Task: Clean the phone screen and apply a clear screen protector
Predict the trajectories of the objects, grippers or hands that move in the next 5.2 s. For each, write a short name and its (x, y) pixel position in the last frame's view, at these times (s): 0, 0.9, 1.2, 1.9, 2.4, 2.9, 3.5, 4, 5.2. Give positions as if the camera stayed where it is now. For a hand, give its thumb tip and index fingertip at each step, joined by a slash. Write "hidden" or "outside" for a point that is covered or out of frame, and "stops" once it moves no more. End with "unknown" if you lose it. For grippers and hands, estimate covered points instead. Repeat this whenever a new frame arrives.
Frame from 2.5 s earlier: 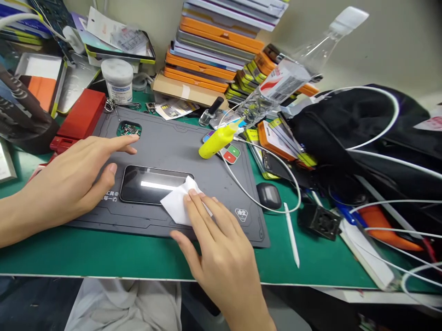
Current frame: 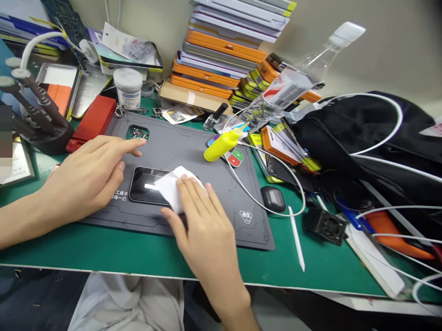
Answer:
white cleaning cloth: (174, 188) (184, 195) (162, 193) (164, 178) (176, 192) (215, 185) (212, 192) (211, 193) (233, 186)
left hand: (121, 165)/(148, 145) (120, 161)/(149, 144) (115, 156)/(141, 137) (116, 158)/(140, 136) (126, 169)/(149, 144) (135, 190)/(154, 173) (124, 191)/(156, 180) (121, 191)/(162, 179) (124, 193)/(159, 181)
right hand: (158, 207)/(172, 181) (169, 221)/(186, 185) (131, 230)/(161, 191) (134, 207)/(158, 170) (170, 218)/(171, 187) (233, 194)/(216, 183) (237, 205)/(211, 187) (216, 196)/(206, 184) (201, 202)/(189, 184)

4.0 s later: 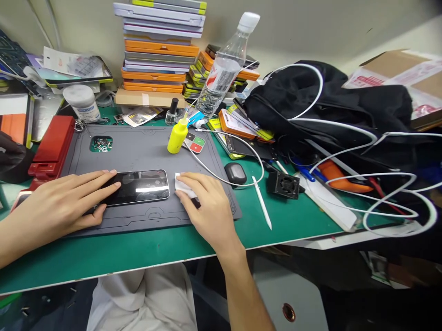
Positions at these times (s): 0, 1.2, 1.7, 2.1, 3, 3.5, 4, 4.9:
white cleaning cloth: (184, 185) (200, 172) stops
left hand: (97, 204)/(126, 184) (98, 205)/(127, 186) (98, 206)/(121, 189) (96, 202)/(122, 181) (104, 200)/(117, 173) (102, 198)/(119, 181) stops
right hand: (183, 187)/(173, 179) (170, 196)/(158, 182) (166, 196)/(158, 183) (164, 191)/(160, 182) (162, 190)/(155, 173) (161, 192)/(156, 172) (164, 192)/(157, 177) (183, 186)/(160, 185)

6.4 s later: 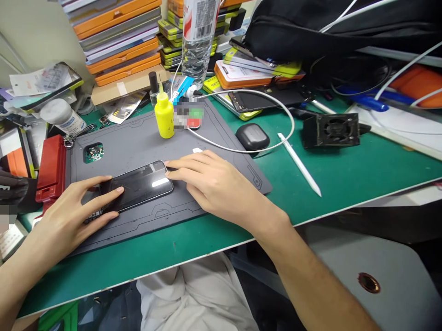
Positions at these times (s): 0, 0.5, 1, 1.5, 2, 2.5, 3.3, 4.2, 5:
white cleaning cloth: (200, 152) (200, 152) (200, 152) (200, 152) (200, 152) (200, 164) (161, 180) (131, 196) (165, 184)
left hand: (109, 212)/(123, 189) (111, 213)/(123, 190) (113, 214)/(124, 190) (116, 217)/(117, 179) (113, 216)/(105, 168) (116, 216)/(106, 171) (119, 220)/(112, 171) (77, 191)/(94, 167) (85, 191)/(97, 167)
right hand: (185, 173)/(165, 180) (188, 174)/(165, 181) (186, 174)/(164, 182) (187, 176)/(163, 184) (186, 175)/(162, 182) (199, 154)/(177, 150) (164, 187)/(162, 187) (130, 212)/(123, 199) (164, 198)/(155, 179)

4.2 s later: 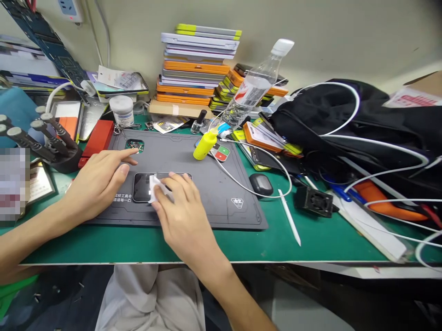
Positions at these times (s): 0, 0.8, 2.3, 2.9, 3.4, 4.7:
white cleaning cloth: (155, 188) (185, 190) (185, 193) (177, 177) (175, 186) (179, 178)
left hand: (129, 165)/(137, 153) (131, 168)/(138, 153) (133, 172)/(141, 155) (132, 171)/(140, 153) (123, 163)/(131, 167) (120, 166)/(110, 181)
right hand: (158, 200)/(150, 188) (186, 200)/(180, 183) (183, 205)/(178, 179) (172, 196)/(174, 173) (172, 202)/(170, 175) (172, 187)/(175, 170)

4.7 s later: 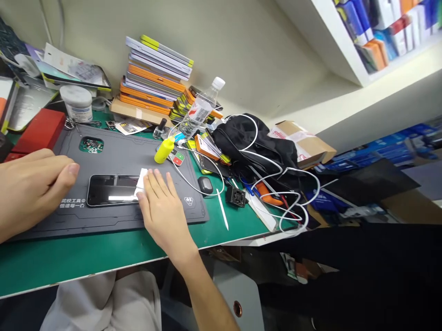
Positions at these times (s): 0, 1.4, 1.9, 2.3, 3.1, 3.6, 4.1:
white cleaning cloth: (142, 182) (150, 191) (169, 176) stops
left hand: (72, 168)/(57, 186) (100, 196)/(110, 183) (97, 201)/(109, 192) (96, 200)/(109, 190) (90, 206)/(122, 188) (90, 207)/(117, 188) (95, 202)/(114, 184)
right hand: (134, 191)/(138, 174) (153, 203)/(144, 188) (161, 195)/(148, 171) (151, 202)/(142, 181) (152, 203)/(145, 182) (151, 203)/(145, 178) (151, 201)/(144, 185)

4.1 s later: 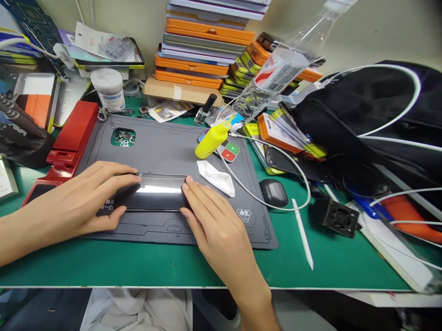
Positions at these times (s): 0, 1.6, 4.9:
right hand: (185, 206)/(177, 186) (193, 193)/(177, 180) (207, 182)/(190, 163)

